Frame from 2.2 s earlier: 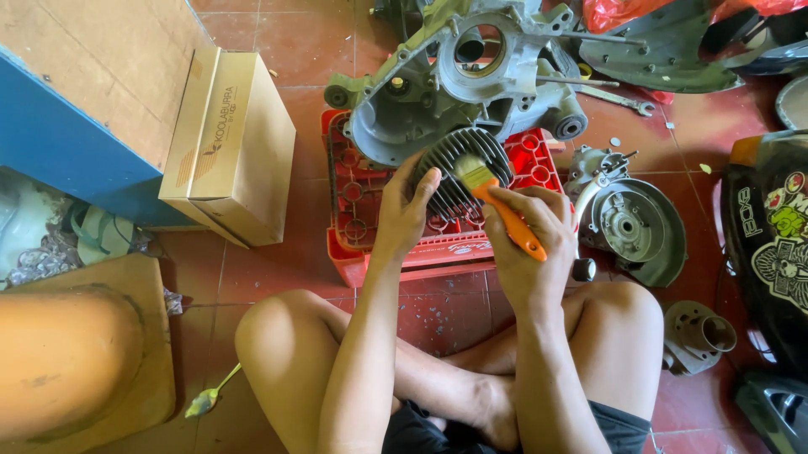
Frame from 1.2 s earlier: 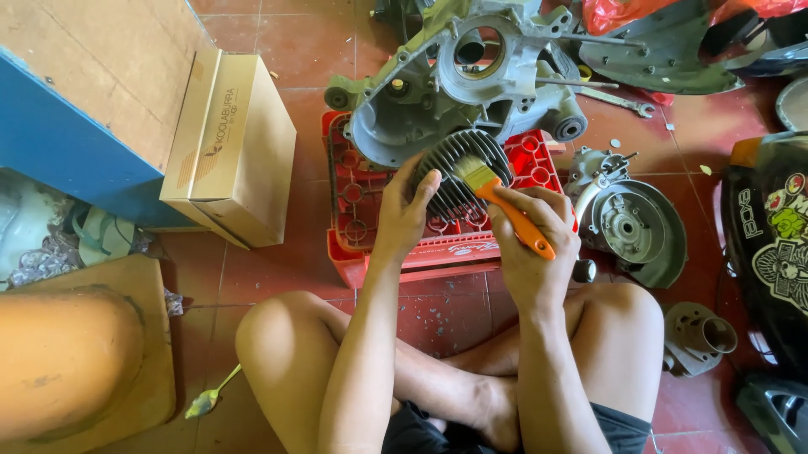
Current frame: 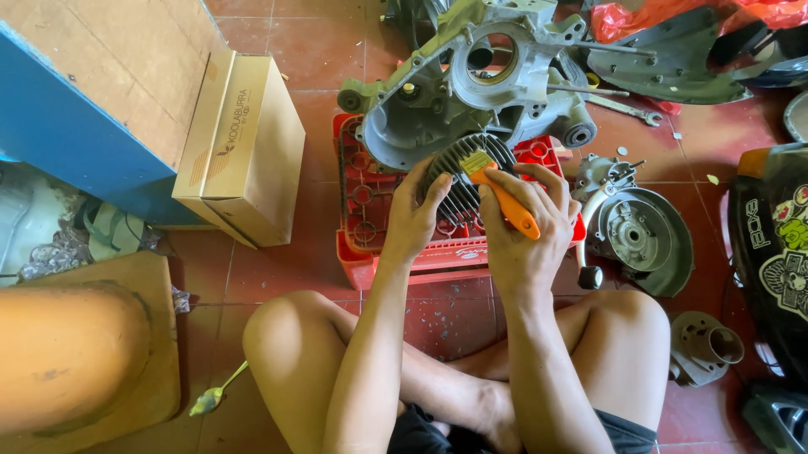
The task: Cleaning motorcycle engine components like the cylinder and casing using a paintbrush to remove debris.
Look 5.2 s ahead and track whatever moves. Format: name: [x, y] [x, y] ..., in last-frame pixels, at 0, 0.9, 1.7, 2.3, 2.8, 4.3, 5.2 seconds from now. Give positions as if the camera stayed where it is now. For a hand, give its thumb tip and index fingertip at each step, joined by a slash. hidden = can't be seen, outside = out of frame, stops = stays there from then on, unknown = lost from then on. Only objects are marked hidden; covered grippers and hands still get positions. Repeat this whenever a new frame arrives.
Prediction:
orange-handled paintbrush: [499, 193] [524, 183] [524, 216] [485, 235] [491, 268] [525, 261] [505, 255]
right hand: [483, 186]/[488, 167] [510, 183]/[515, 165] [514, 220]/[522, 201] [474, 239]/[477, 219] [479, 272]/[481, 258] [518, 263]/[518, 253] [498, 265]/[503, 245]

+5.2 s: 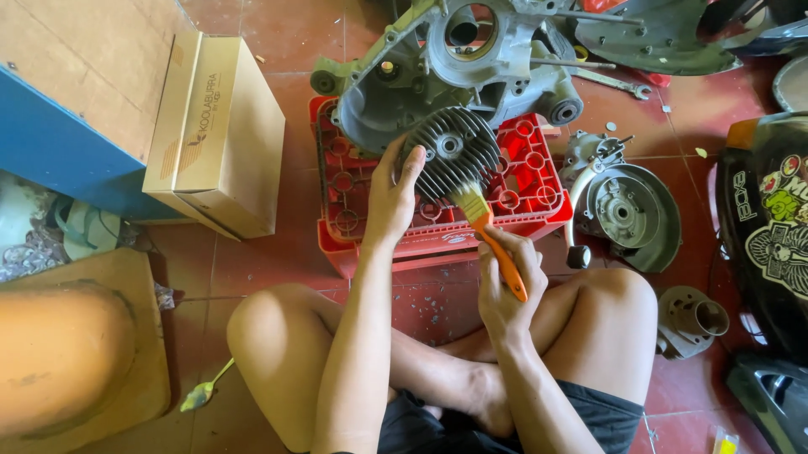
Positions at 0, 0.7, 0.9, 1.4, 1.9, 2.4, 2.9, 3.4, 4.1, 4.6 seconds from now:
grey finned cylinder head: [449, 153] [448, 152] [448, 155] [450, 155] [450, 155] [445, 157] [429, 172] [432, 176] [453, 153] [454, 155]
orange-handled paintbrush: [490, 237] [481, 256] [517, 234] [504, 224] [481, 231] [485, 159] [431, 120] [408, 110] [471, 225] [534, 186]
left hand: [423, 148]/[424, 132] [421, 148]/[423, 131] [422, 150]/[423, 132] [423, 152]/[422, 134] [422, 151]/[423, 135] [414, 151]/[418, 133] [384, 151]/[419, 138] [355, 157]/[416, 132] [420, 152]/[425, 136] [426, 152]/[431, 140]
right hand: [483, 248]/[487, 228] [476, 261]/[468, 247] [518, 237]/[512, 223] [505, 232]/[502, 216] [468, 246]/[474, 235] [474, 164]/[474, 155] [406, 129]/[423, 125] [400, 103]/[412, 95] [469, 239]/[471, 225] [530, 195]/[533, 189]

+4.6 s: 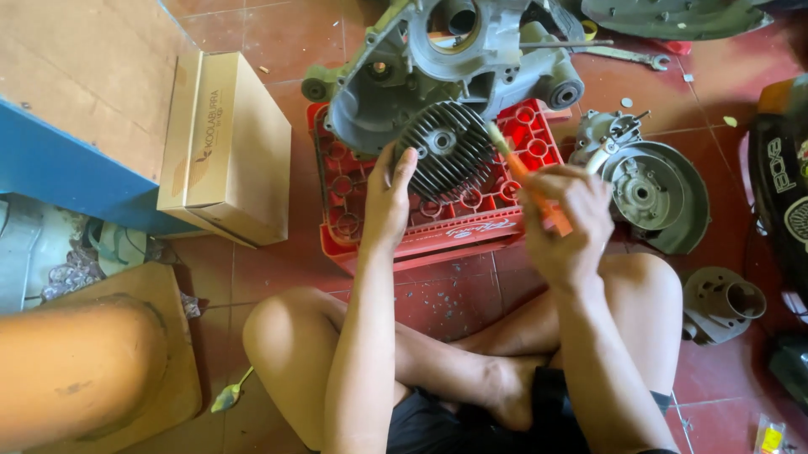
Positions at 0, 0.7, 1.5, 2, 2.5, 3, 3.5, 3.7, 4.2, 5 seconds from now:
grey finned cylinder head: [443, 150] [445, 149] [446, 152] [449, 149] [430, 163] [433, 173] [413, 169] [407, 163] stops
orange-handled paintbrush: [525, 177] [507, 223] [527, 199] [578, 144] [594, 200] [545, 208] [498, 256] [487, 269] [479, 255] [446, 272]
left hand: [412, 151]/[419, 137] [414, 152]/[417, 137] [407, 157]/[414, 139] [445, 174]/[416, 132] [409, 185]/[407, 139] [387, 176]/[408, 159] [365, 168]/[397, 149] [356, 167]/[382, 151] [364, 160]/[386, 149] [362, 161]/[380, 145]
right hand: [523, 186]/[524, 180] [508, 231]/[510, 224] [536, 203]/[536, 198] [587, 157]/[592, 146] [624, 206]/[623, 203] [552, 233]/[554, 210] [497, 274]/[497, 261] [491, 286]/[486, 272] [475, 266]/[472, 258] [439, 287]/[438, 267]

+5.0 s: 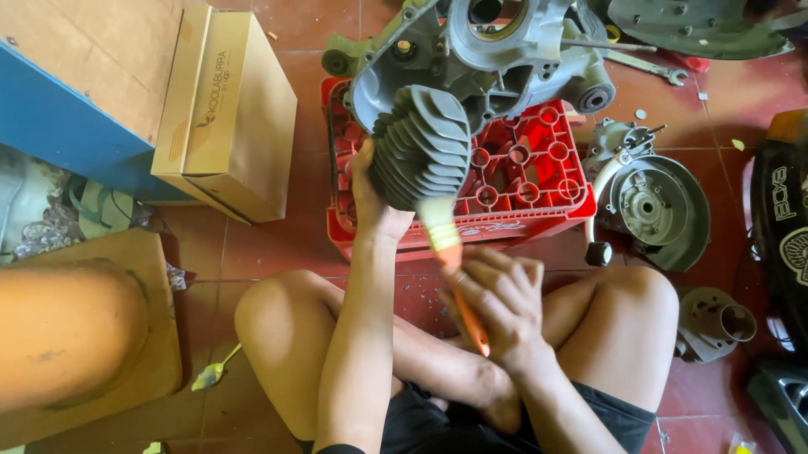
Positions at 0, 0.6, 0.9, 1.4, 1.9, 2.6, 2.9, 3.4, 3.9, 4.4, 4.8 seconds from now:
grey finned cylinder head: [420, 149] [473, 167] [484, 171] [480, 172] [479, 154] [475, 162] [483, 151] [479, 149] [481, 153] [476, 146] [476, 144]
orange-handled paintbrush: [454, 271] [648, 197] [622, 149] [574, 197] [565, 169] [506, 205] [511, 230] [502, 238] [544, 235] [514, 233] [494, 244]
left hand: [369, 143]/[389, 128] [493, 209]/[439, 146] [497, 209]/[466, 150] [497, 209]/[460, 148] [486, 206]/[443, 132] [484, 212]/[467, 136] [469, 205]/[464, 128] [403, 141]/[456, 119] [430, 151]/[453, 127] [457, 146]/[453, 127] [450, 139]/[452, 122]
right hand: [446, 286]/[447, 265] [642, 207]/[652, 189] [600, 154]/[617, 132] [570, 201]/[580, 184] [549, 168]/[556, 160] [494, 215]/[493, 195] [506, 240]/[498, 228] [497, 247]/[498, 234] [540, 239]/[544, 233] [503, 240]/[502, 234] [490, 251]/[488, 243]

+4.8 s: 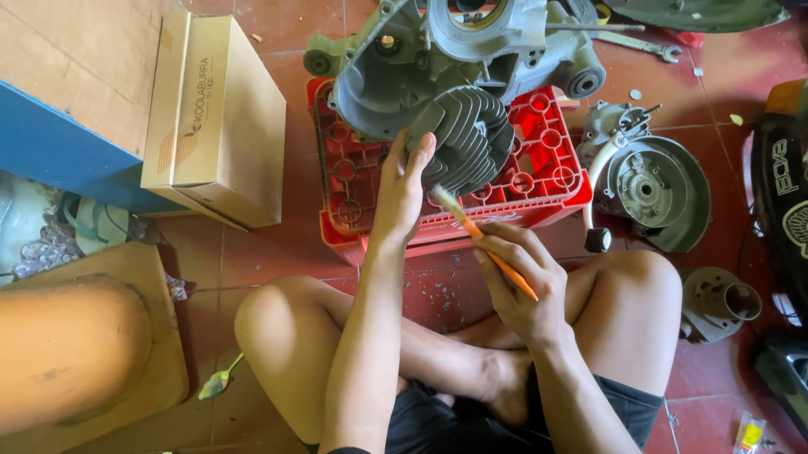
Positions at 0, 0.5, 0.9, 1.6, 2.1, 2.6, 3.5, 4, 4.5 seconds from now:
orange-handled paintbrush: [482, 240] [485, 230] [486, 243] [534, 230] [517, 225] [484, 235] [495, 213] [494, 217] [493, 220]
left hand: [433, 135]/[435, 118] [423, 131]/[433, 116] [422, 133]/[428, 116] [480, 159]/[438, 113] [482, 160]/[438, 112] [480, 159]/[438, 111] [479, 157]/[436, 110] [480, 159]/[437, 112] [481, 163]/[437, 113]
right hand: [479, 247]/[476, 240] [478, 237]/[479, 227] [481, 249]/[479, 244] [525, 226]/[534, 222] [508, 225]/[519, 221] [474, 230]/[484, 222] [486, 212]/[494, 203] [485, 216]/[489, 208] [478, 222]/[483, 213]

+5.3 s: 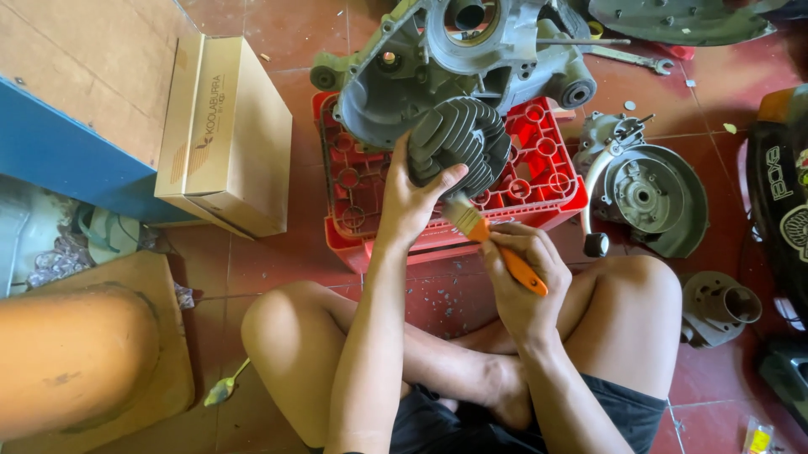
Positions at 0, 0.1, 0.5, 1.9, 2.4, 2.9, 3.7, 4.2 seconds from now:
orange-handled paintbrush: [494, 243] [491, 240] [513, 240] [480, 203] [472, 223] [514, 205] [527, 222] [563, 222]
left hand: [477, 169]/[438, 125] [477, 170]/[437, 125] [437, 150]/[431, 131] [420, 140]/[433, 126] [418, 143]/[432, 128] [418, 146]/[430, 128] [431, 147]/[429, 129] [478, 181]/[429, 135]
right hand: [486, 240]/[491, 235] [485, 241]/[489, 238] [506, 238]/[510, 232] [470, 204]/[478, 192] [468, 225]/[471, 217] [510, 206]/[518, 198] [526, 222]/[531, 219] [573, 218]/[576, 218]

